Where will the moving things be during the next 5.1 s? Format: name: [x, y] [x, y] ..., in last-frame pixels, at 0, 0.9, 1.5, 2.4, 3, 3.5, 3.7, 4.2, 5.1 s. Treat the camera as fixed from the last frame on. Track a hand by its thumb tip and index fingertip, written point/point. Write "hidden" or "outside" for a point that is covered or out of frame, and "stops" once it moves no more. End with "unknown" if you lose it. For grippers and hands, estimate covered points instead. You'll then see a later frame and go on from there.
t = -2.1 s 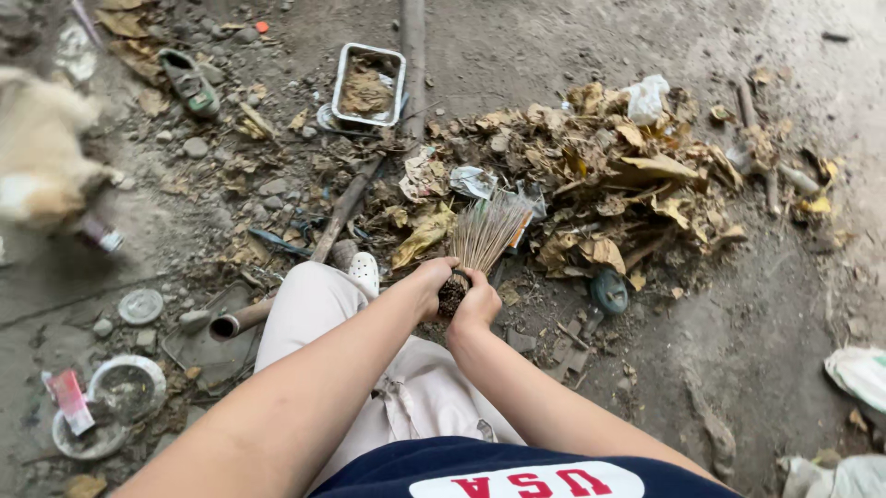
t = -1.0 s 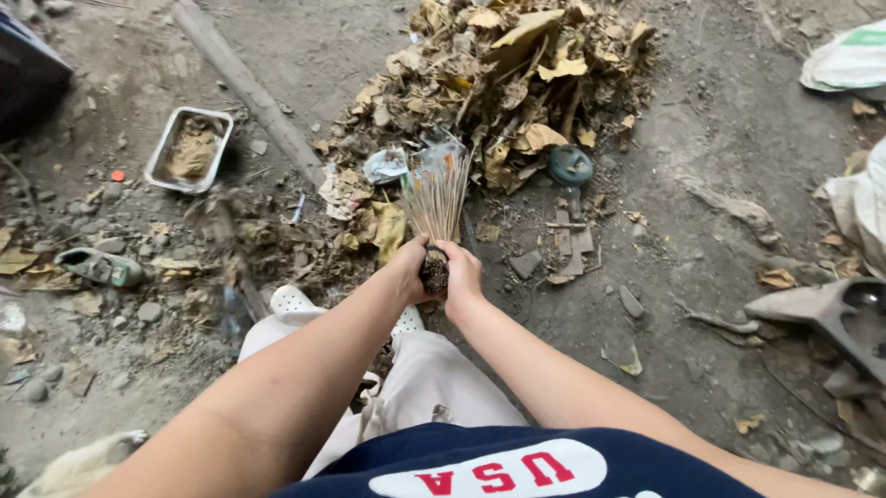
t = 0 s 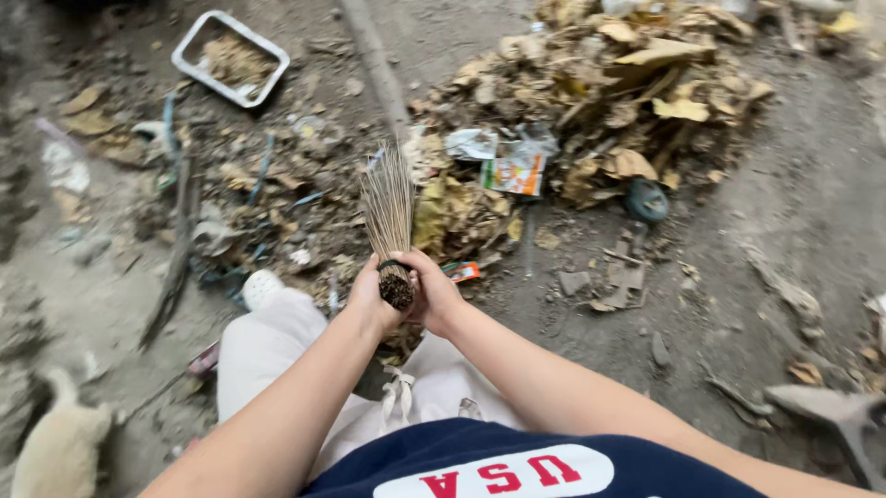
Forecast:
stick broom: [389, 221] [228, 209] [219, 181] [357, 236] [428, 240] [417, 213] [486, 171] [417, 142] [453, 69]
pile of dry leaves and litter: [609, 104] [609, 104] [609, 104] [609, 104] [592, 120] [564, 147] [561, 161] [549, 130] [554, 85]
orange, white and green packet: [514, 173] [514, 173] [514, 173] [514, 173] [514, 173] [537, 158] [538, 154] [543, 146] [543, 146]
crumpled red and white paper: [422, 152] [422, 152] [422, 152] [422, 152] [432, 155] [442, 157] [441, 144] [435, 106] [522, 38]
left hand: [376, 251]/[405, 255] [207, 262]/[222, 261] [187, 230]/[205, 228] [355, 265]/[362, 267] [423, 269]/[431, 271] [400, 247]/[419, 246] [477, 190]/[483, 191] [410, 167]/[427, 165] [433, 98]/[444, 96]
right hand: [399, 250]/[400, 255] [191, 256]/[232, 241] [174, 224]/[194, 212] [340, 260]/[353, 257] [420, 262]/[420, 263] [408, 244]/[417, 239] [484, 185]/[480, 185] [418, 161]/[418, 163] [436, 78]/[440, 82]

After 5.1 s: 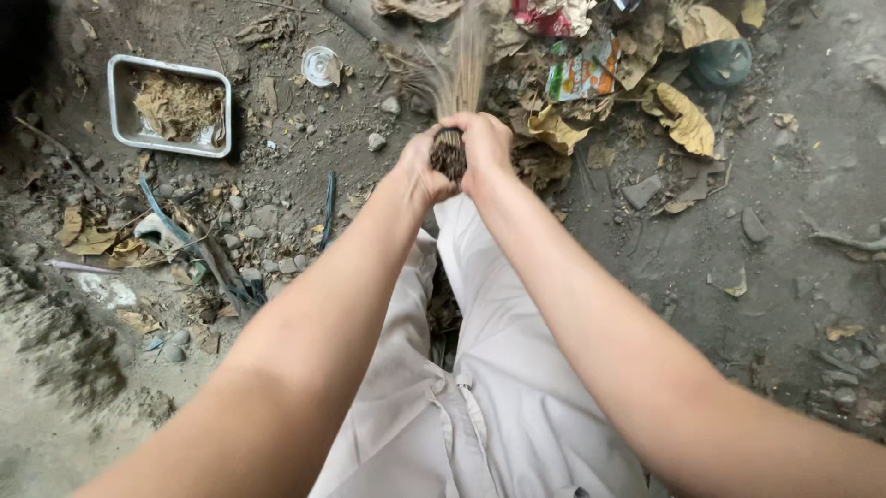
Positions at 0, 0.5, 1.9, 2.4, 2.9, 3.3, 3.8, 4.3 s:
stick broom: [460, 86] outside outside [515, 138] [556, 49] [489, 297] [491, 319] [559, 256]
pile of dry leaves and litter: [609, 48] outside outside hidden hidden hidden hidden hidden
narrow orange wrapper: [525, 237] [525, 237] [525, 237] [525, 237] [525, 237] [525, 237] [572, 189] hidden
orange, white and green packet: [581, 73] [601, 52] hidden hidden hidden hidden hidden hidden
crumpled red and white paper: [551, 14] outside outside stops
left hand: [445, 123]/[459, 121] [537, 27]/[556, 27] outside [477, 174]/[474, 193] [511, 115]/[514, 142] [464, 281]/[464, 293] [461, 312]/[455, 328] [526, 265]/[523, 286]
right hand: [447, 120]/[452, 119] [548, 20]/[548, 21] unknown

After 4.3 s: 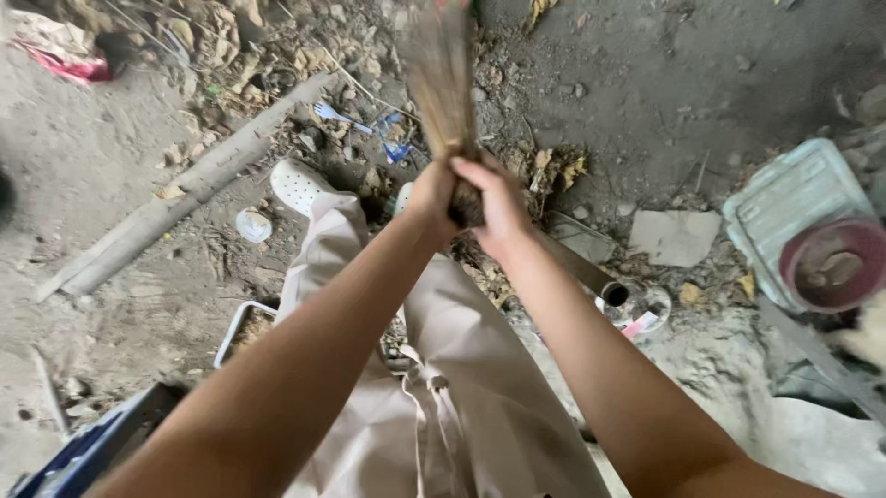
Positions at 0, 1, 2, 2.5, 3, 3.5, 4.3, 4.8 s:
stick broom: [446, 104] [283, 119] [211, 180] [106, 164] outside outside outside outside
blue and white wrapper: [396, 138] hidden [193, 102] outside [40, 50] [63, 52] stops
left hand: [448, 142]/[474, 152] [315, 171]/[338, 171] [218, 205]/[238, 208] [120, 209]/[146, 204] [31, 156]/[70, 158] outside outside outside
right hand: [458, 160]/[449, 147] [311, 178]/[308, 180] [187, 216]/[193, 219] [73, 216]/[87, 214] outside outside outside outside

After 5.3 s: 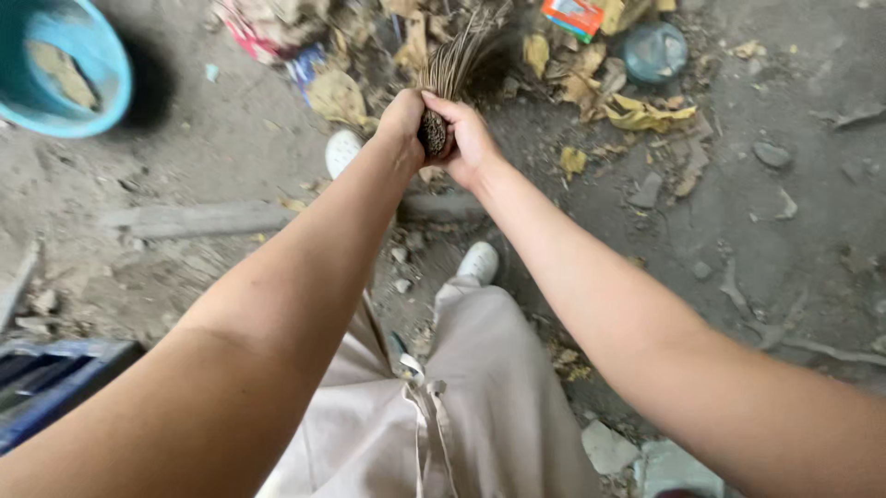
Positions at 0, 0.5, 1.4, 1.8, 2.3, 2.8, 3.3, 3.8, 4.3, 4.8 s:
stick broom: [450, 76] outside [434, 170] [329, 71] [260, 93] outside outside [444, 120] outside [578, 192]
pile of dry leaves and litter: [554, 48] [567, 24] stops
crumpled red and white paper: [270, 25] [270, 25] [270, 25] [270, 25] [270, 25] outside outside outside stops
blue and white wrapper: [305, 66] [305, 66] [305, 66] [305, 66] [305, 66] outside outside outside stops
left hand: [431, 88]/[442, 96] outside [417, 207]/[447, 224] [288, 74]/[303, 85] [250, 128]/[259, 144] [56, 8]/[107, 40] [117, 8]/[151, 45] [404, 140]/[407, 166] outside/[380, 27] [536, 199]/[532, 223]
right hand: [433, 93]/[419, 104] outside [416, 233]/[411, 217] [274, 65]/[267, 72] [193, 96]/[213, 103] outside [101, 32]/[105, 29] [429, 128]/[432, 145] [473, 84]/[439, 104] [580, 182]/[535, 189]

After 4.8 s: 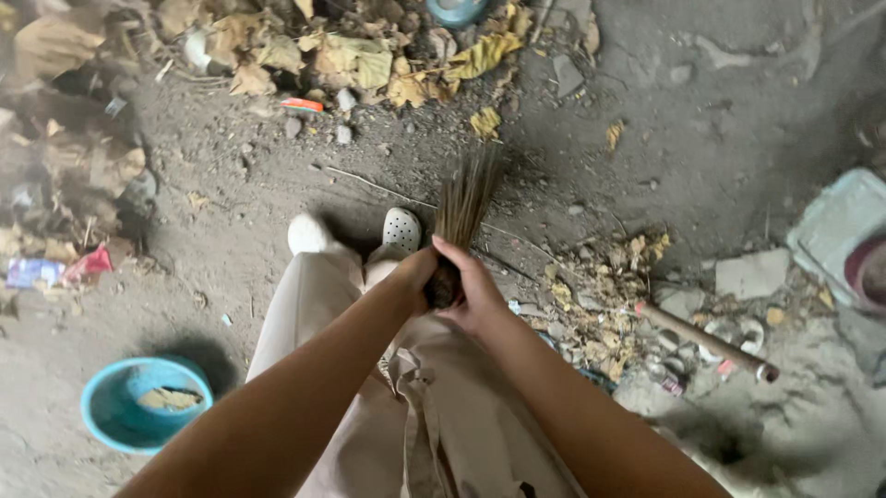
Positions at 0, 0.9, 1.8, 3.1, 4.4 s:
stick broom: [460, 221] outside [574, 84] outside outside
pile of dry leaves and litter: [305, 48] outside outside outside outside
round teal lid: [457, 7] [457, 7] [457, 7] outside outside
left hand: [444, 244]/[457, 262] [196, 63]/[232, 58] [543, 103]/[544, 120] outside outside
right hand: [440, 240]/[428, 256] [182, 47]/[202, 57] [566, 85]/[552, 91] outside outside

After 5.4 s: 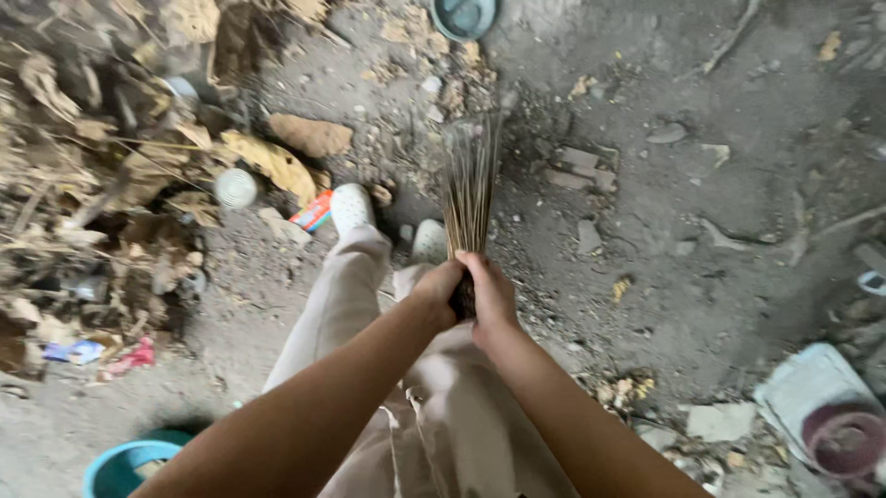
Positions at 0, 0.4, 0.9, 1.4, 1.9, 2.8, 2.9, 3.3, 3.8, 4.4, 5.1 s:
stick broom: [468, 208] [282, 171] [303, 238] [292, 209] [464, 67] [476, 28] [476, 44] outside outside outside outside
round teal lid: [464, 12] [464, 12] [464, 12] [464, 12] [464, 12] [464, 12] [464, 12] [464, 12] [464, 12] outside outside
narrow orange wrapper: [314, 210] [304, 211] [289, 211] [156, 182] stops
left hand: [466, 258]/[478, 264] [340, 206]/[351, 207] [301, 257]/[319, 258] [319, 253]/[337, 254] [475, 114]/[488, 132] [468, 71]/[486, 83] [458, 74]/[477, 85] [378, 58]/[394, 66] outside outside outside
right hand: [463, 255]/[462, 255] [343, 214]/[336, 218] [292, 267]/[293, 273] [303, 265]/[309, 264] [463, 106]/[461, 113] [468, 52]/[468, 66] [457, 45]/[457, 68] [387, 11]/[381, 34] outside outside outside

